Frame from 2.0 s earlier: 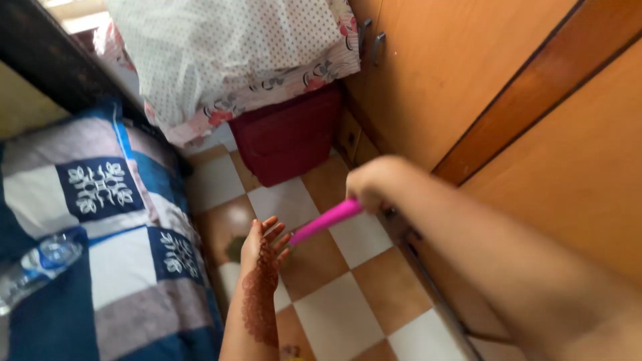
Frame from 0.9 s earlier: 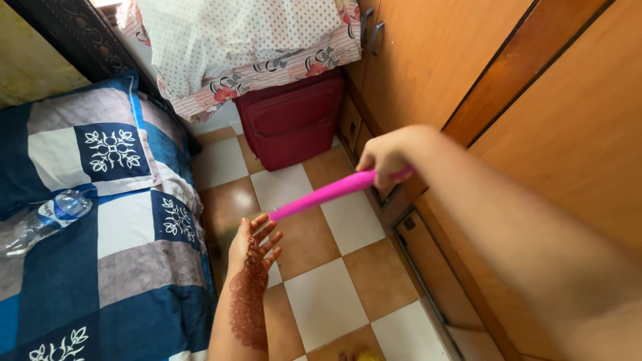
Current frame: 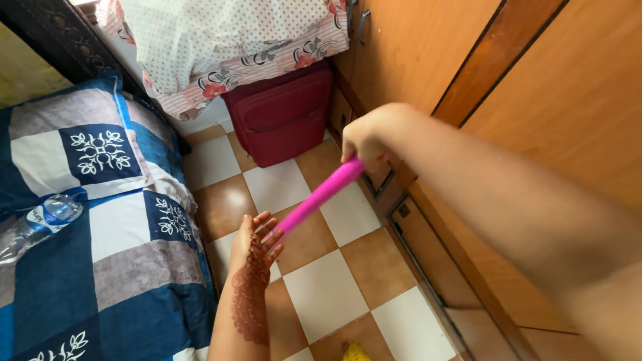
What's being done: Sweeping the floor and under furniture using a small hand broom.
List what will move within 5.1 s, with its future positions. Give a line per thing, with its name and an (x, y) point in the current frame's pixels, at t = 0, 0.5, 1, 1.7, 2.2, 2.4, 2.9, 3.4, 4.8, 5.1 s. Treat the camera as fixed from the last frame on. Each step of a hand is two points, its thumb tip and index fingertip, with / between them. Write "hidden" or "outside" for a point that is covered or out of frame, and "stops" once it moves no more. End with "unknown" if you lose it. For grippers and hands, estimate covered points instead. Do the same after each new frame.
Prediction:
grass hand broom with pink handle: (288, 225) (306, 247) (279, 185) (301, 264) (320, 209) (330, 245) (296, 185) (300, 248) (270, 195) (280, 224)
left hand: (246, 217)/(268, 213) (248, 215)/(271, 213) (249, 216)/(271, 213) (264, 216)/(285, 213) (261, 225)/(283, 222) (261, 227)/(282, 224) (261, 235)/(282, 231) (259, 246)/(280, 243) (252, 257)/(273, 250) (227, 269)/(250, 262)
right hand: (378, 168)/(348, 167) (367, 213)/(354, 209) (355, 181)/(352, 176) (397, 200)/(381, 198) (374, 237)/(368, 227) (392, 233)/(390, 227) (339, 221)/(336, 215) (368, 251)/(365, 246) (345, 206)/(340, 198) (334, 255)/(326, 245)

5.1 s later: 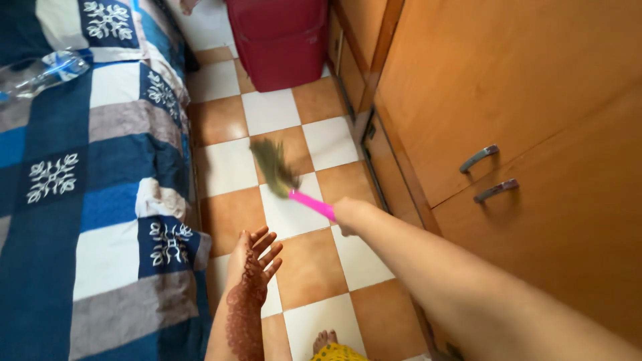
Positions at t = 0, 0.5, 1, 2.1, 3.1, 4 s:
grass hand broom with pink handle: (298, 197) (250, 220) (222, 241) (261, 267) (279, 249) (296, 221)
left hand: (243, 232)/(265, 229) (229, 245)/(253, 238) (230, 249)/(254, 243) (227, 251)/(252, 244) (236, 249)/(260, 243) (257, 241)/(280, 237)
right hand: (349, 235)/(342, 223) (336, 190)/(333, 187) (287, 242)/(282, 238) (315, 260)/(318, 250) (330, 261)/(330, 249) (342, 251)/(344, 241)

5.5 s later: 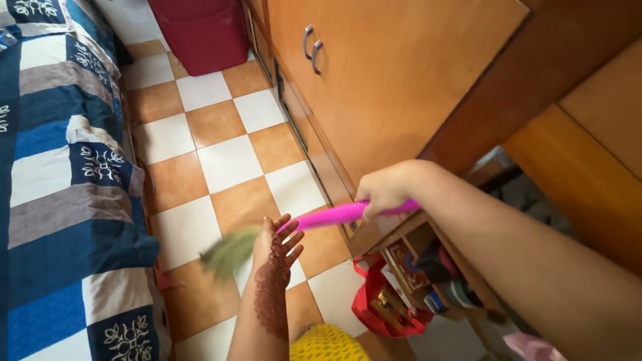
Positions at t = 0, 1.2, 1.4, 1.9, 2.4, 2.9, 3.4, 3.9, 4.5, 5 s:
grass hand broom with pink handle: (299, 224) (265, 197) (266, 220) (298, 277) (268, 208) (301, 269) (264, 214) (249, 300) (255, 209) (283, 272)
left hand: (266, 219)/(289, 216) (264, 227)/(290, 224) (256, 236)/(283, 232) (264, 236)/(291, 232) (256, 242)/(282, 237) (266, 242)/(291, 239) (258, 241)/(284, 237) (267, 241)/(292, 238) (265, 239)/(289, 235) (263, 236)/(288, 233)
right hand: (367, 227)/(366, 226) (324, 235)/(325, 221) (319, 255)/(315, 243) (370, 253)/(364, 246) (322, 246)/(319, 237) (359, 262)/(366, 253) (325, 245)/(321, 239) (349, 244)/(330, 240) (316, 225)/(313, 222) (356, 241)/(351, 237)

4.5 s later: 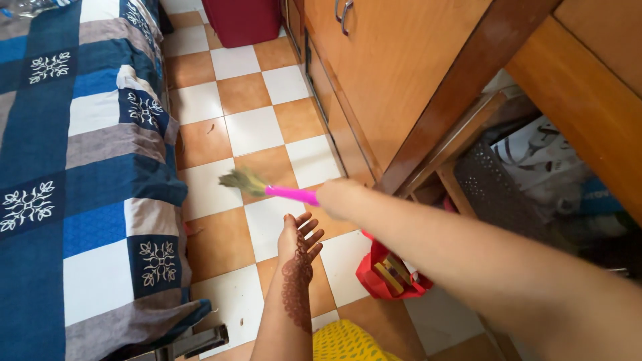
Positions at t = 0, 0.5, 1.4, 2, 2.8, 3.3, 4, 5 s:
grass hand broom with pink handle: (277, 191) (307, 243) (324, 247) (382, 187) (487, 243) (497, 332) (593, 343) outside
left hand: (288, 216)/(310, 215) (286, 214)/(309, 212) (291, 209)/(315, 208) (362, 205)/(381, 211) (476, 241)/(483, 246) (487, 248)/(491, 250) (613, 295)/(609, 300) outside
right hand: (335, 206)/(332, 203) (377, 213)/(371, 212) (385, 230)/(387, 226) (421, 239)/(420, 230) (580, 308)/(579, 294) outside/(584, 350) outside outside

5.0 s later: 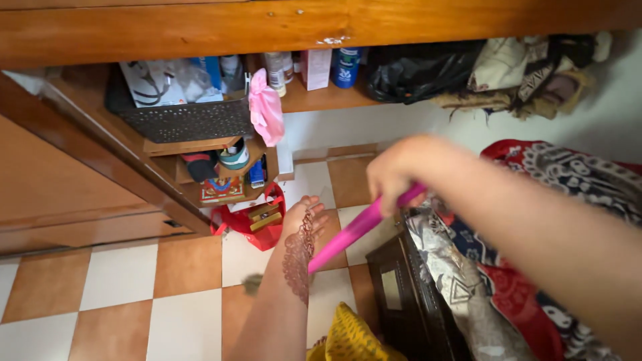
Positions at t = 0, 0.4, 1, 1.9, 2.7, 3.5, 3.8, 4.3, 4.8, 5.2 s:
grass hand broom with pink handle: (321, 259) (345, 186) (340, 231) (346, 241) (356, 212) (354, 196) (361, 243) (372, 227) (376, 214) (361, 285)
left hand: (308, 200)/(317, 199) (313, 197)/(322, 197) (310, 199)/(321, 198) (315, 202)/(324, 200) (321, 202)/(330, 201) (328, 201)/(338, 200) (332, 199)/(342, 198) (335, 196)/(343, 198) (339, 198)/(350, 198) (343, 196)/(351, 198)
right hand: (392, 218)/(393, 216) (453, 163)/(453, 160) (402, 232)/(407, 221) (405, 247)/(405, 235) (397, 233)/(391, 223) (420, 216)/(423, 208) (404, 261)/(408, 254) (457, 212)/(461, 208) (409, 227)/(404, 217) (428, 266)/(435, 254)

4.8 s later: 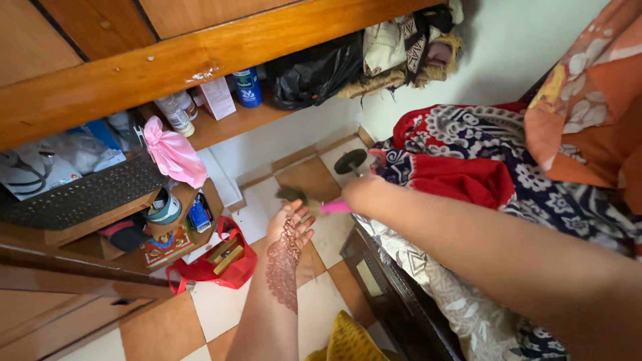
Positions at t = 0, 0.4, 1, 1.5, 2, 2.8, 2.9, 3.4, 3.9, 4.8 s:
grass hand broom with pink handle: (328, 208) (334, 284) (323, 190) (340, 253) (368, 236) (343, 259) (353, 269) (384, 238) (365, 230) (397, 281)
left hand: (288, 206)/(300, 202) (291, 203)/(300, 201) (284, 204)/(295, 201) (284, 210)/(294, 205) (290, 227)/(297, 220) (298, 235)/(306, 229) (304, 236)/(311, 229) (332, 239)/(340, 235) (336, 252)/(344, 248) (336, 257)/(338, 253)
right hand: (361, 208)/(355, 201) (386, 239)/(388, 225) (369, 191)/(363, 177) (371, 253)/(371, 239) (440, 186)/(427, 175) (405, 253)/(387, 247) (417, 259)/(400, 251) (480, 195)/(455, 186) (407, 237)/(403, 230) (506, 224)/(488, 228)

